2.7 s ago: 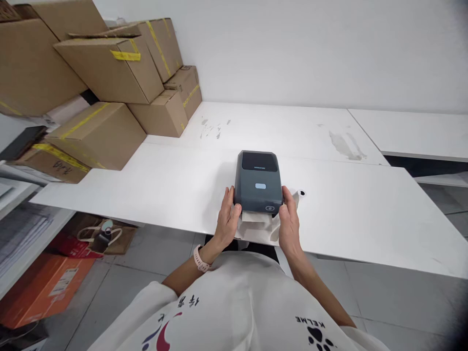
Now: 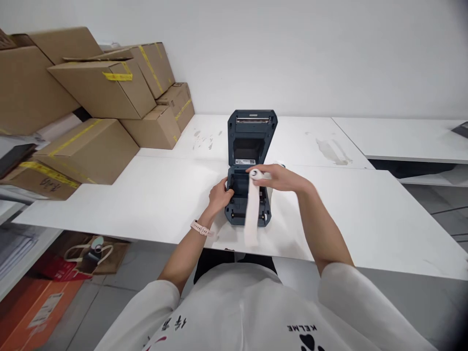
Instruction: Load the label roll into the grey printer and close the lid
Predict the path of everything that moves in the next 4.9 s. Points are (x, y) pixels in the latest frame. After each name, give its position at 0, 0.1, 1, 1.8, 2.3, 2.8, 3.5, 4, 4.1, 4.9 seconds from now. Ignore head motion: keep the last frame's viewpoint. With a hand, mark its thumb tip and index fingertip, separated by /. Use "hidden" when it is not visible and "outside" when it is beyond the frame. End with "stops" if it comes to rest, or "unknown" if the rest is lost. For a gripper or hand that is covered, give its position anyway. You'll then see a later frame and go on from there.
grey label printer with hinged lid: (249, 179) (249, 180) (247, 179) (248, 178) (247, 178) (248, 179) (248, 192) stops
small white label roll: (257, 175) (245, 180) (241, 189) (244, 190) stops
left hand: (230, 192)/(230, 179) (230, 192)/(230, 179) (235, 190)/(229, 178) (242, 187)/(231, 174) (243, 186)/(231, 173) (247, 226)/(225, 200) (237, 202)/(225, 189) (232, 219)/(229, 219) (241, 227)/(241, 243) (224, 214)/(233, 234)
right hand: (255, 183)/(247, 175) (244, 184)/(239, 180) (245, 207)/(240, 204) (248, 224)/(244, 207) (249, 223)/(244, 207) (267, 170)/(267, 153) (257, 206)/(248, 193) (259, 205)/(248, 193) (259, 204)/(248, 194) (252, 219)/(255, 194)

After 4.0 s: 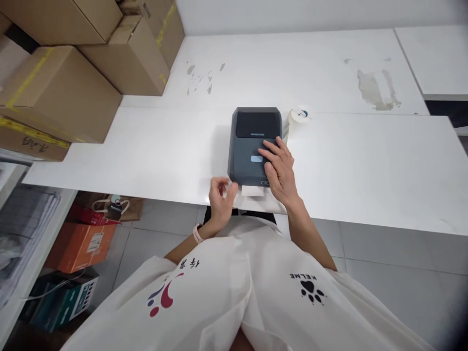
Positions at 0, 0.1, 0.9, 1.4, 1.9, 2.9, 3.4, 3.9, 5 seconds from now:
grey label printer with hinged lid: (255, 147) (255, 148) (258, 146) (256, 129) (256, 127) (256, 128) hidden hidden (256, 128)
large white label roll: (299, 121) (299, 121) (299, 121) (299, 121) (299, 121) (299, 116) (254, 134) (250, 138) (253, 140)
small white label roll: (253, 146) (253, 146) (253, 146) (253, 146) (249, 147) (306, 147) stops
left hand: (236, 180)/(232, 179) (245, 188)/(246, 203) (226, 175)/(237, 194) (244, 147)/(235, 122) (240, 147)/(232, 118) (239, 148)/(229, 118) unknown
right hand: (268, 163)/(255, 149) (268, 163)/(256, 150) (259, 179)/(265, 149) (295, 10)/outside (251, 150)/(241, 145) (294, 126)/(296, 107) (252, 148)/(246, 128) (246, 150)/(241, 132) (238, 195)/(240, 165)

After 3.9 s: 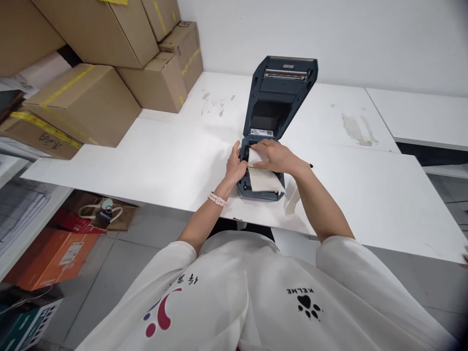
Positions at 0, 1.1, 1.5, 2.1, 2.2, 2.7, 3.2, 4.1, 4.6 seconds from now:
grey label printer with hinged lid: hidden (263, 148) (264, 147) (266, 148) (266, 148) (265, 163) stops
right hand: (255, 166)/(251, 150) (244, 206)/(248, 178) (245, 207)/(248, 178) (334, 53)/(315, 48) (345, 65)/(310, 61) (278, 178)/(296, 156) (276, 179)/(287, 166) (273, 175)/(288, 158) (269, 172)/(288, 152)

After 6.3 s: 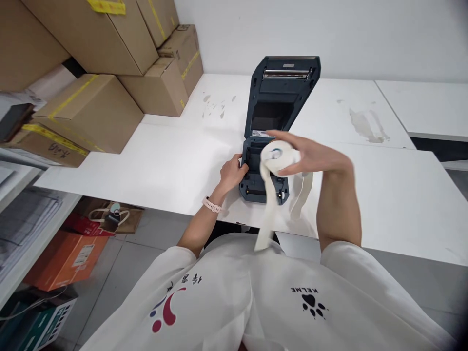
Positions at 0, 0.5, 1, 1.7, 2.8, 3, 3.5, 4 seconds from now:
large white label roll: (280, 157) (310, 134) (304, 140) stops
small white label roll: (314, 168) (314, 168) (313, 169) (258, 162) (260, 168) (260, 167) (261, 165) (261, 164)
left hand: (243, 166)/(244, 157) (243, 166)/(244, 157) (243, 166)/(245, 158) (244, 166)/(244, 157) (250, 164)/(244, 157) stops
right hand: (276, 172)/(265, 132) (299, 140)/(310, 112) (311, 177)/(309, 165) (260, 164)/(253, 157) (255, 199)/(254, 186) stops

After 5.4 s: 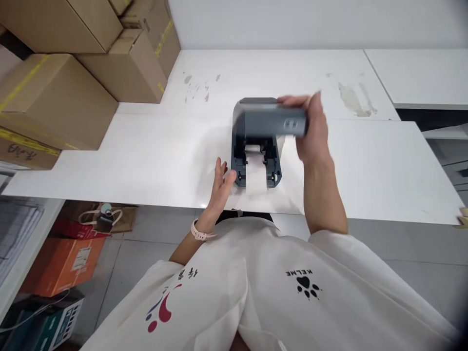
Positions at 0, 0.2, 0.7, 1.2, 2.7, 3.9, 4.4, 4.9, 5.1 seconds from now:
grey label printer with hinged lid: (257, 141) (257, 150) (258, 150) (257, 151) (254, 131) (256, 134) (256, 133) stops
large white label roll: (294, 118) (294, 118) (294, 118) (294, 118) (294, 118) (294, 118) (272, 128) (251, 137) (251, 141)
small white label roll: (253, 149) hidden hidden hidden (252, 146) (300, 138) stops
left hand: (233, 168)/(220, 154) (243, 159)/(225, 145) (249, 172)/(232, 156) (257, 187)/(249, 204) (238, 152)/(233, 126) (240, 145)/(223, 123) (239, 147)/(225, 124) (236, 149)/(224, 125) (236, 150)/(225, 126)
right hand: (321, 89)/(275, 101) (270, 160)/(261, 147) (269, 162)/(259, 149) (268, 163)/(258, 157) (255, 137)/(248, 138) (310, 129)/(315, 107) unknown

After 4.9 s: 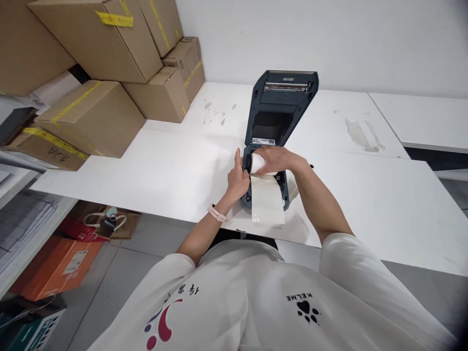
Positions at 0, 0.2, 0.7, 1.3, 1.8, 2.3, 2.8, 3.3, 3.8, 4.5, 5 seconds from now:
grey label printer with hinged lid: (265, 156) (266, 156) (266, 156) (265, 156) (266, 156) (265, 156) (266, 156) (267, 157) (272, 169) (268, 173) (269, 174)
left hand: (247, 171)/(238, 148) (246, 172)/(238, 149) (248, 168)/(242, 151) (248, 169)/(245, 153) (250, 168)/(245, 151) (250, 167)/(245, 152) (250, 168)/(243, 156) (258, 200)/(240, 178) (236, 188)/(234, 176) (255, 188)/(243, 172) (254, 209)/(249, 223)
right hand: (257, 175)/(254, 160) (257, 176)/(251, 159) (252, 205)/(250, 188) (249, 203)/(251, 187) (245, 203)/(249, 187) (247, 204)/(249, 188) (246, 209)/(249, 188) (336, 96)/(321, 81) (324, 159)/(285, 151) (286, 193)/(276, 175) (284, 193)/(275, 178)

